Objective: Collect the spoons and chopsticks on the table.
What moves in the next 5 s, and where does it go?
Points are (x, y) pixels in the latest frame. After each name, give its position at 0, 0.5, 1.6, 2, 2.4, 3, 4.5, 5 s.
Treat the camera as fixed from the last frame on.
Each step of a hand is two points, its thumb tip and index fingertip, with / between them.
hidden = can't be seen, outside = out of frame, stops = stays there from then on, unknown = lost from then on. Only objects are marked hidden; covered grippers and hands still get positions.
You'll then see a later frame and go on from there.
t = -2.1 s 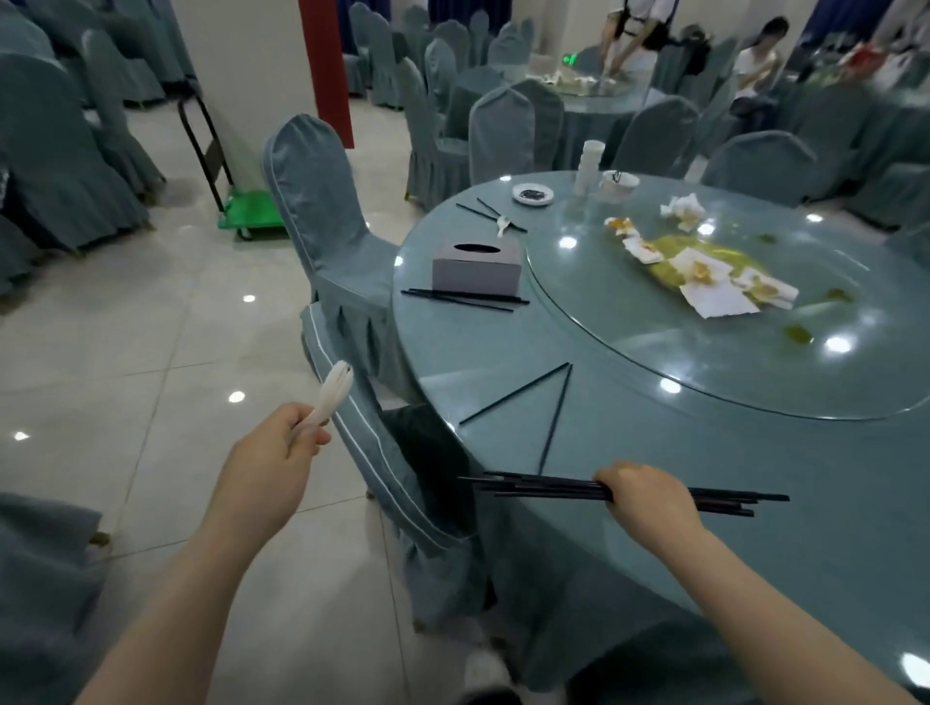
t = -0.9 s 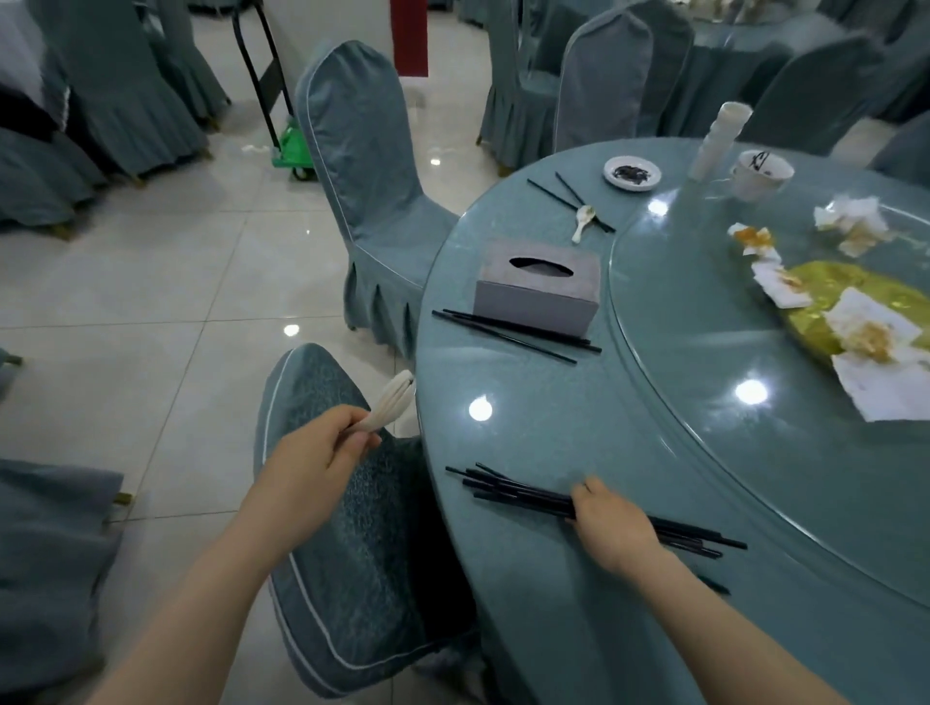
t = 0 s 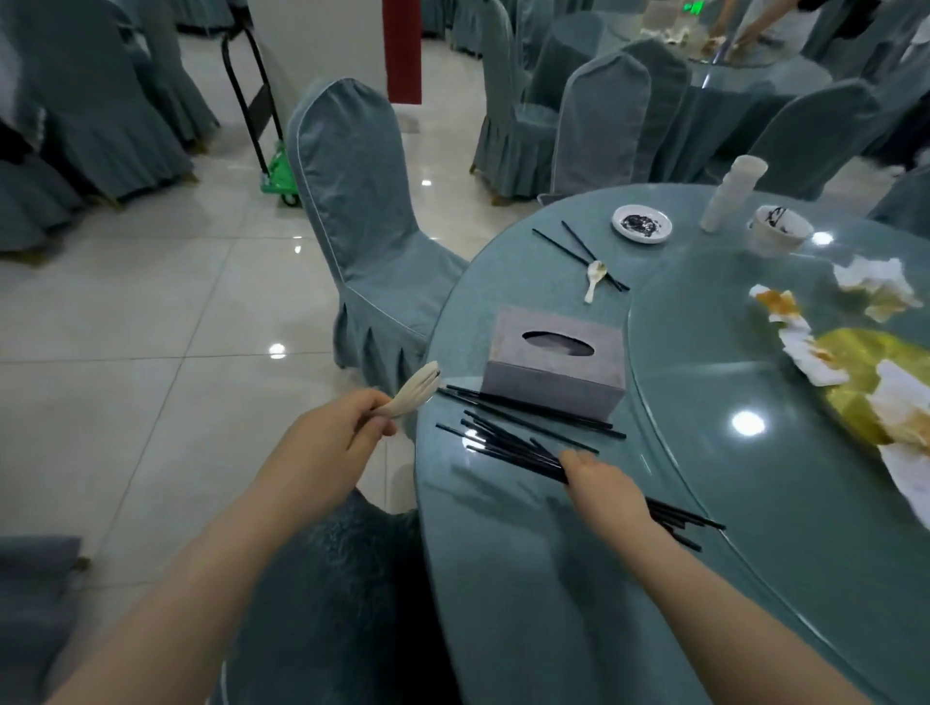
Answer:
stack of white spoons: (411, 392) (422, 374) (436, 436) (441, 435) (437, 436) (474, 424) (31, 407) outside
bundle of black chopsticks: (574, 472) (547, 427) (556, 507) (556, 524) (588, 525) (692, 427) (344, 444) (269, 343)
left hand: (386, 418)/(402, 420) (400, 399)/(419, 396) (413, 458)/(423, 466) (416, 458)/(428, 466) (411, 458)/(425, 467) (448, 446)/(461, 454) outside outside
right hand: (580, 481)/(570, 469) (529, 444)/(534, 396) (572, 520)/(574, 502) (583, 542)/(577, 527) (598, 543)/(604, 536) (651, 440)/(680, 457) (361, 461)/(370, 471) (312, 357)/(294, 348)

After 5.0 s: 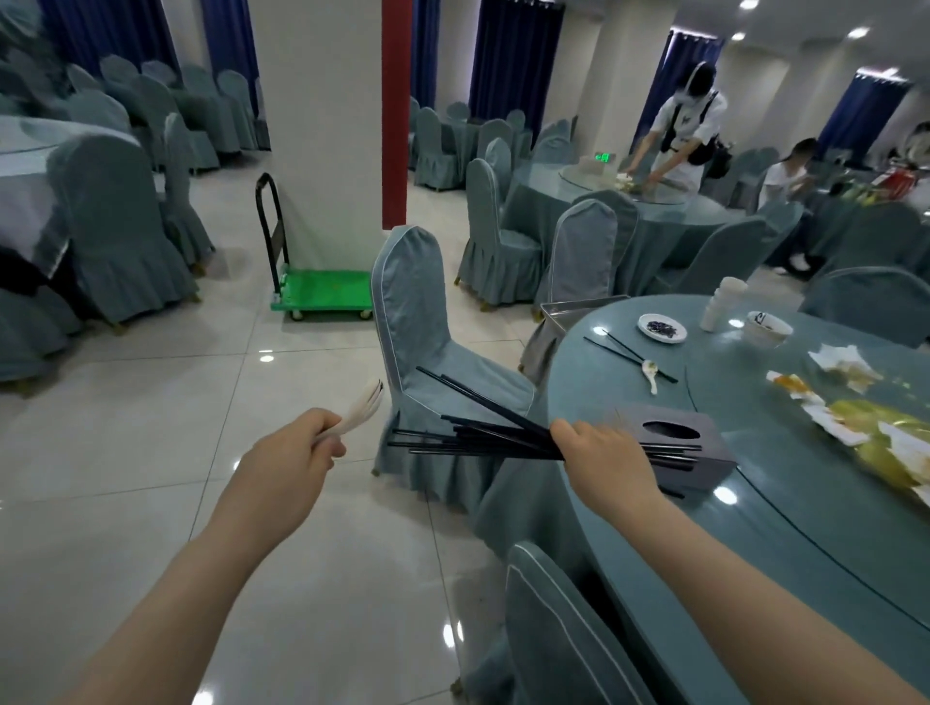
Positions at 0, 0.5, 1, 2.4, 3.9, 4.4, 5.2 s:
stack of white spoons: (357, 411) (422, 279) (509, 269) (597, 309) (611, 330) (586, 296) (595, 275)
bundle of black chopsticks: (541, 443) (567, 349) (614, 339) (645, 371) (659, 360) (639, 363) (671, 319)
left hand: (328, 433)/(345, 439) (409, 298)/(414, 296) (493, 281)/(501, 278) (583, 313)/(585, 311) (598, 329)/(596, 329) (571, 298)/(573, 297) (581, 275)/(581, 276)
right hand: (586, 451)/(567, 446) (583, 359)/(578, 355) (620, 359)/(615, 357) (632, 375)/(630, 377) (655, 363)/(662, 365) (633, 361)/(641, 365) (651, 320)/(651, 329)

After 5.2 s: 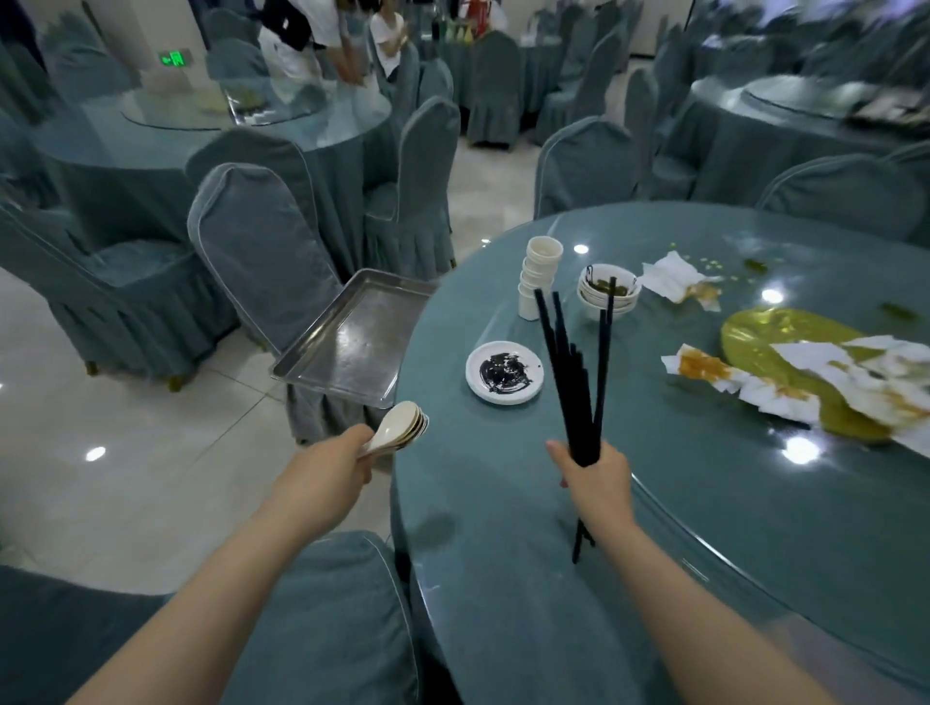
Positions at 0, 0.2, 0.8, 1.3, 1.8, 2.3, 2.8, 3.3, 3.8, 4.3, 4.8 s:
stack of white spoons: (395, 429) (398, 430) (392, 454) (302, 495) outside hidden hidden outside outside outside (129, 194)
bundle of black chopsticks: (584, 424) (605, 433) (598, 451) (492, 454) outside hidden outside outside outside outside (157, 303)
left hand: (367, 452)/(370, 457) (364, 450)/(371, 453) (365, 475)/(368, 474) (276, 526)/(288, 523) outside unknown
right hand: (549, 441)/(566, 464) (567, 442)/(573, 456) (556, 477)/(560, 485) (490, 493)/(498, 500) (83, 660)/(96, 641) outside outside outside outside (51, 350)/(56, 350) (161, 354)/(163, 350)

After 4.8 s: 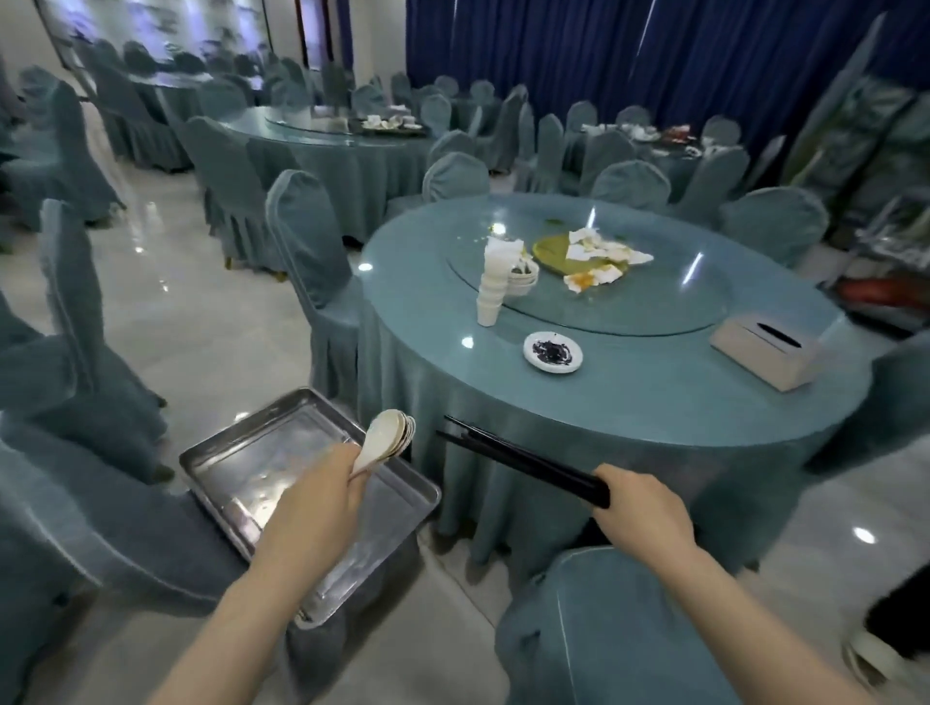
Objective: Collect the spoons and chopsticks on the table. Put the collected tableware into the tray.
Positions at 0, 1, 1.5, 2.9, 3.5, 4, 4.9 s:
stack of white spoons: (384, 439) (480, 302) (513, 316) (568, 310) stops
bundle of black chopsticks: (559, 475) (589, 350) (606, 348) (602, 307) stops
steel tray: (302, 499) (302, 499) (302, 499) (302, 499) (302, 499) (302, 499) (325, 490)
left hand: (361, 465)/(362, 475) (472, 307)/(468, 309) (505, 313)/(501, 320) (560, 308)/(558, 300) (525, 272)/(529, 250) (365, 342)/(363, 319) (293, 520)/(264, 515)
right hand: (605, 500)/(598, 499) (596, 361)/(601, 365) (617, 357)/(615, 360) (602, 311)/(612, 300) (544, 283)/(541, 276) (418, 349)/(413, 342) (396, 463)/(390, 449)

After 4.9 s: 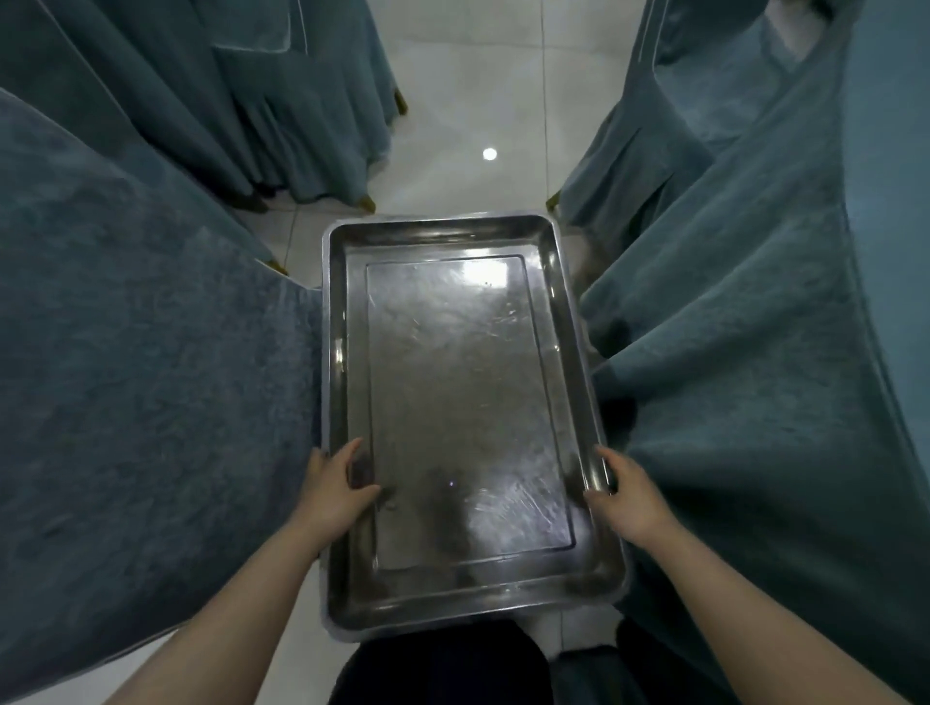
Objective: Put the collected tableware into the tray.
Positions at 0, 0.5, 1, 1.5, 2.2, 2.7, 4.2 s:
steel tray: (465, 417) (459, 423) (460, 283) (640, 109) (841, 106) (926, 74) outside
left hand: (381, 483)/(356, 432) (345, 465)/(316, 415) (242, 324)/(181, 277) (372, 20)/outside (692, 8)/outside outside outside
right hand: (585, 496)/(594, 448) (595, 477)/(607, 427) (709, 371)/(734, 297) outside outside outside outside

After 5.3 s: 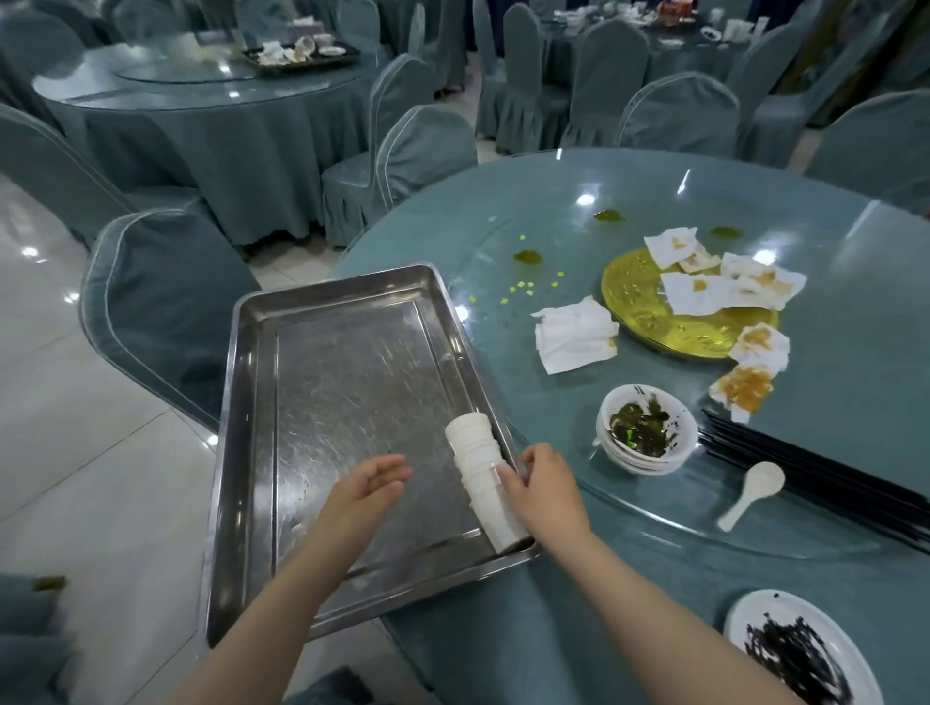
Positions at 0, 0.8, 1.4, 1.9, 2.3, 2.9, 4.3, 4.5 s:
stack of white cups: (487, 481) (484, 455) stops
stack of dirty white bowls: (645, 429) (640, 421) (450, 488) (426, 511) (431, 525) stops
white plate with dark sauce: (801, 654) (801, 654) (801, 654) (801, 654) (801, 654) (801, 654) (633, 519) (547, 480)
left hand: (395, 485)/(407, 459) (468, 478)/(477, 453) (393, 480)/(416, 489) (386, 511)/(396, 518) (372, 510)/(371, 495) (542, 535)/(556, 511) (570, 502)/(579, 494) (494, 485)/(502, 469)
right hand: (499, 464)/(521, 464) (647, 461)/(635, 450) (483, 505)/(474, 496) (470, 509)/(459, 505) (495, 512)/(490, 520) (672, 576)/(667, 558) (691, 532)/(683, 514) (603, 485)/(594, 470)

